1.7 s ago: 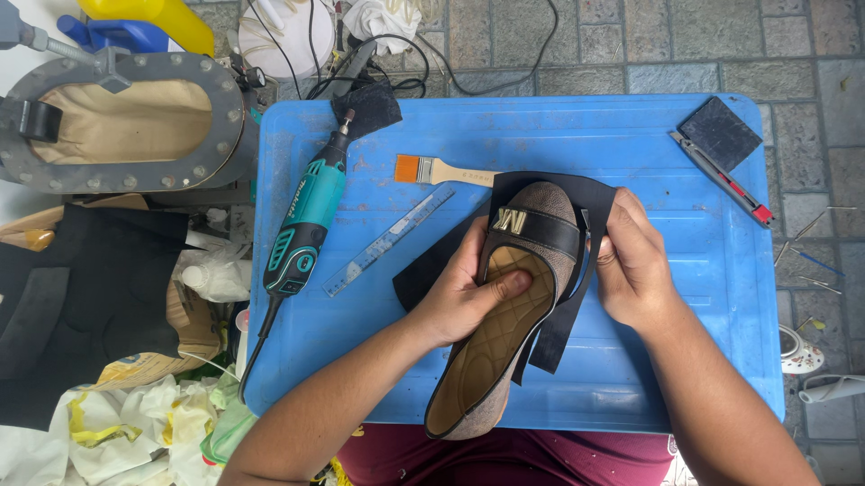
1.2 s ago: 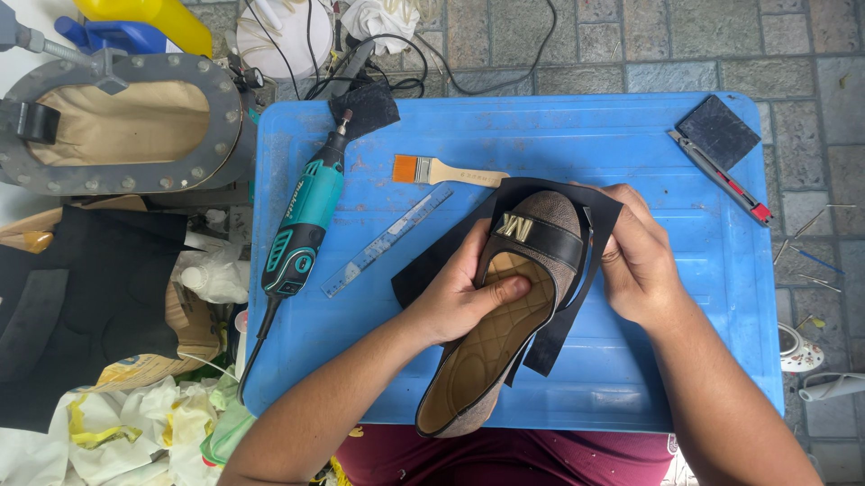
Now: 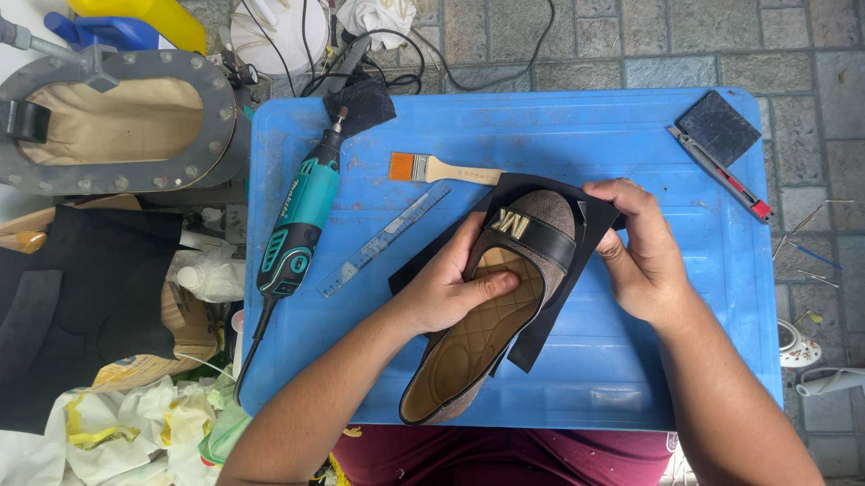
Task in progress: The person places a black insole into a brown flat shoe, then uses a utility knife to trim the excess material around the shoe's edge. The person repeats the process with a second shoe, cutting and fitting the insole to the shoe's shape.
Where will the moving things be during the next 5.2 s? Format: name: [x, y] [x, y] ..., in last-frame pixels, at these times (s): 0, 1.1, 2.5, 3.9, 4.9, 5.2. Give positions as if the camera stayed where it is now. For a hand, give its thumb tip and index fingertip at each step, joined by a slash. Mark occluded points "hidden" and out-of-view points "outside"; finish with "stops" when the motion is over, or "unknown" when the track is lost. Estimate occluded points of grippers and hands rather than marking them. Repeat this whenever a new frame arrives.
brown flat shoe with gold MK logo: [493, 305] [479, 285] [470, 312] [474, 319] [472, 329] [472, 331]
black rubber sole piece with contoured edges: [574, 246] [526, 250] [551, 291] [556, 296] [559, 314] [559, 318]
black and red folding utility knife: hidden [679, 186] [616, 309] [615, 311] [614, 318] [613, 322]
long curved black rubber strip: [565, 290] [616, 231] stops
left hand: [515, 280]/[512, 218] [499, 267]/[479, 210] [482, 316]/[519, 271] [485, 322]/[524, 276] [478, 329]/[539, 294] [481, 333]/[541, 300]
right hand: [588, 236]/[594, 192] [662, 178]/[656, 162] [599, 340]/[564, 274] [597, 339]/[567, 279] [596, 352]/[559, 298] [594, 357]/[557, 303]

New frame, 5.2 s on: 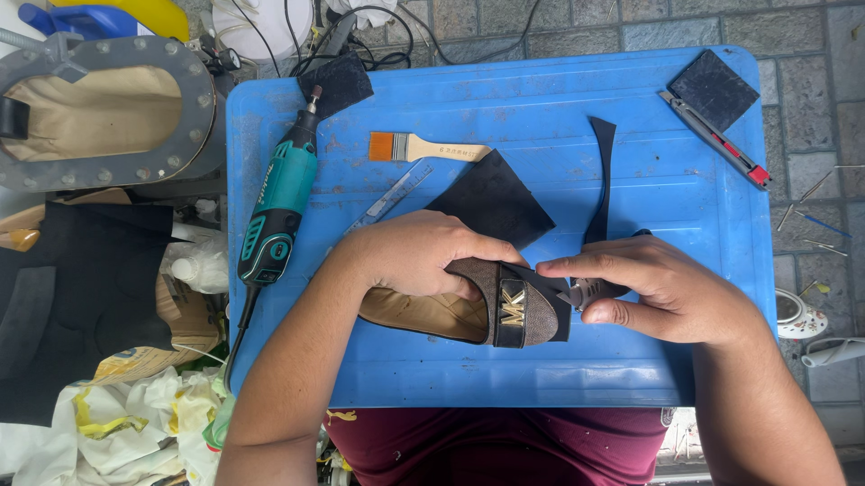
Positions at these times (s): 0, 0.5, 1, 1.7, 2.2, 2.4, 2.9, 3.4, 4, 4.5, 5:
brown flat shoe with gold MK logo: [459, 305] [460, 308] [459, 309] [460, 314] [456, 319] [456, 317] [458, 321] [459, 317] [459, 317] [459, 318] [462, 324]
black rubber sole piece with contoured edges: [547, 288] [547, 292] [547, 297] [551, 317] stops
black and red folding utility knife: [600, 288] [597, 292] [597, 293] [591, 305] [586, 307] [587, 305] [586, 304] [586, 300] [584, 300] [582, 299] [577, 288]
left hand: [468, 306]/[529, 270] [467, 308]/[530, 273] [469, 310]/[529, 273] [467, 316]/[532, 284] [463, 319]/[527, 289] [465, 316]/[528, 286] [466, 320]/[526, 289] [463, 313]/[525, 284] [470, 316]/[520, 287] [473, 319]/[518, 287] [474, 324]/[525, 288]
right hand: [581, 325]/[543, 271] [578, 327]/[543, 275] [577, 330]/[545, 279] [576, 340]/[536, 294] [577, 350]/[526, 294] [575, 341]/[527, 290] [573, 335]/[530, 292] [569, 327]/[528, 284] [575, 328]/[530, 280] [570, 323]/[528, 280] [571, 308]/[533, 272]

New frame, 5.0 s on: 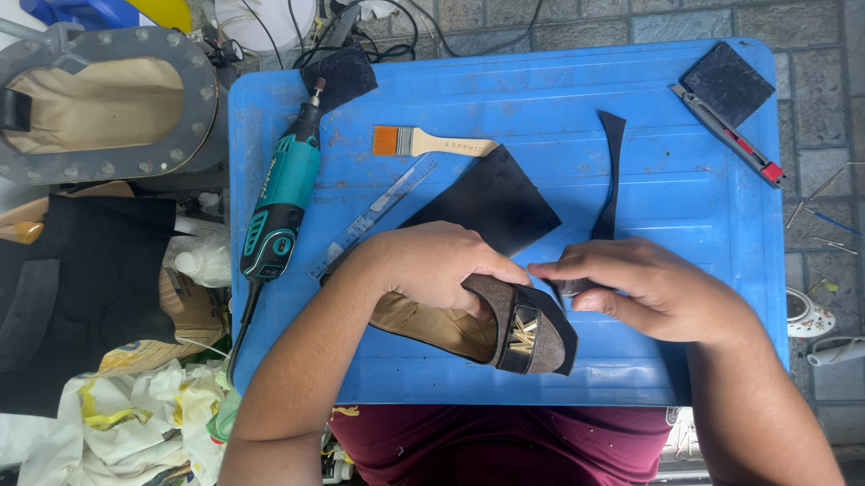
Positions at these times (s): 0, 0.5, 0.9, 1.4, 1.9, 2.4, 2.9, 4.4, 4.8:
brown flat shoe with gold MK logo: [466, 321] [447, 234] [471, 237] [413, 204] [426, 208] [425, 210] [517, 225] [404, 147] [399, 147]
black rubber sole piece with contoured edges: [553, 317] [494, 245] [557, 165] [560, 212] [579, 231] [581, 207] [601, 177] [585, 212] [618, 209]
black and red folding utility knife: [584, 286] [623, 202] [624, 231] [658, 226] [671, 217] [667, 216] [648, 224] [685, 215] [724, 209]
left hand: [479, 321]/[531, 285] [465, 203]/[464, 160] [484, 197]/[493, 165] [405, 152]/[405, 134] [431, 170]/[418, 144] [410, 181]/[392, 152] [501, 196]/[492, 163] [391, 118]/[394, 80] [493, 236]/[493, 191]
right hand: [577, 306]/[539, 269] [600, 202]/[632, 164] [588, 195]/[584, 185] [640, 179]/[633, 188] [657, 175]/[649, 181] [659, 169]/[651, 181] [628, 176]/[623, 176] [648, 172]/[652, 167] [686, 166]/[697, 150]

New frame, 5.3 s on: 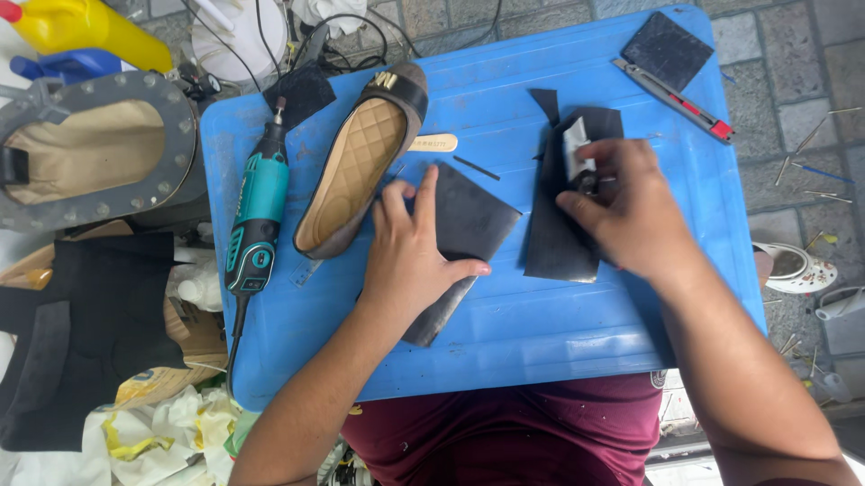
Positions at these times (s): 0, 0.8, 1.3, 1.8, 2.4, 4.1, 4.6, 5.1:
brown flat shoe with gold MK logo: hidden [786, 280] [786, 280] [786, 280] [786, 280] [738, 291] hidden hidden
black rubber sole piece with contoured edges: [564, 203] [602, 201] [443, 197] [444, 288] [562, 283] [547, 200] stops
rectangular black rubber sole sheet: [453, 246] [515, 243] [515, 243] [515, 243] [515, 243] [515, 243] [464, 274] [372, 204]
black and red folding utility knife: [587, 178] [699, 244] [683, 241] stops
long curved black rubber strip: [549, 108] [549, 108] [549, 108] [539, 144] [696, 185] hidden hidden hidden
left hand: [489, 274]/[431, 168] [555, 147]/[547, 102] [450, 107]/[466, 103] [503, 200]/[472, 198] [669, 217]/[659, 191] [535, 202]/[508, 155] [448, 254]/[421, 226] [368, 229]/[351, 207]
right hand: [572, 204]/[589, 158] [704, 278]/[735, 223] [640, 220]/[661, 166] [557, 170]/[559, 147] [704, 209]/[710, 202] [725, 289]/[772, 297] unknown

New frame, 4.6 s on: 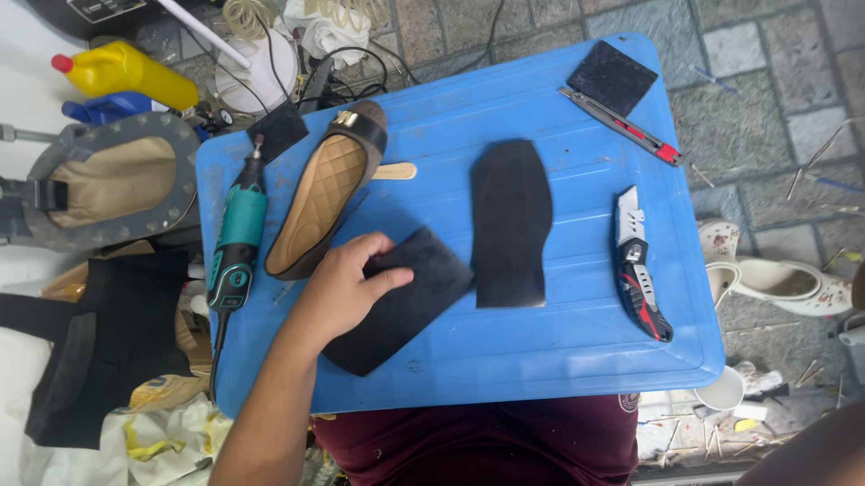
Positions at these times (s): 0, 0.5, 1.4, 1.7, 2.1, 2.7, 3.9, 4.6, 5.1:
brown flat shoe with gold MK logo: hidden hidden [545, 160] [523, 173] [500, 179] [503, 208] [433, 212] [443, 200] [434, 197]
rectangular black rubber sole sheet: [399, 300] [297, 234] [373, 316] [372, 324] [257, 235] [349, 213] [367, 185] [376, 154] [381, 157]
left hand: [408, 275]/[387, 246] [325, 250]/[314, 228] [460, 326]/[403, 251] [446, 332]/[402, 236] [373, 226]/[290, 124] [423, 221]/[351, 115] [340, 193]/[340, 134] [377, 217]/[366, 160] [370, 207]/[382, 164]

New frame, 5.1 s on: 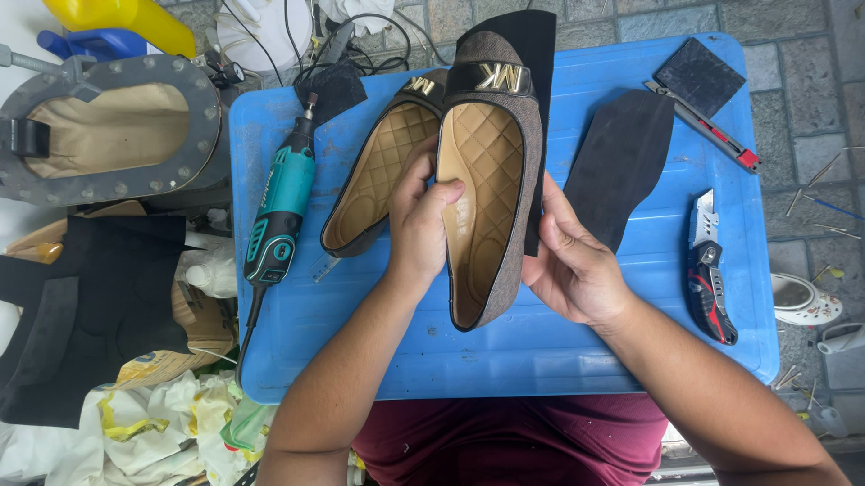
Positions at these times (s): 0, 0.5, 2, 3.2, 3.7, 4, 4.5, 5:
brown flat shoe with gold MK logo: [487, 182] [478, 188] [477, 183] [488, 200] [472, 198] [464, 201] [449, 208] [445, 210]
rectangular black rubber sole sheet: [538, 124] [535, 135] [555, 143] [550, 141] [523, 144] [511, 152] [493, 156] [489, 154]
left hand: [453, 185]/[462, 142] [455, 184]/[480, 168] [441, 169]/[452, 160] [462, 164]/[467, 150] [478, 171]/[496, 165] [499, 185]/[517, 181] [503, 188]/[522, 181] [501, 193]/[519, 184]
right hand: [552, 216]/[524, 165] [550, 233]/[535, 175] [552, 232]/[549, 177] [547, 217]/[527, 157] [509, 252]/[527, 168] [497, 264]/[513, 185] [491, 284]/[496, 210] [492, 282]/[492, 228]

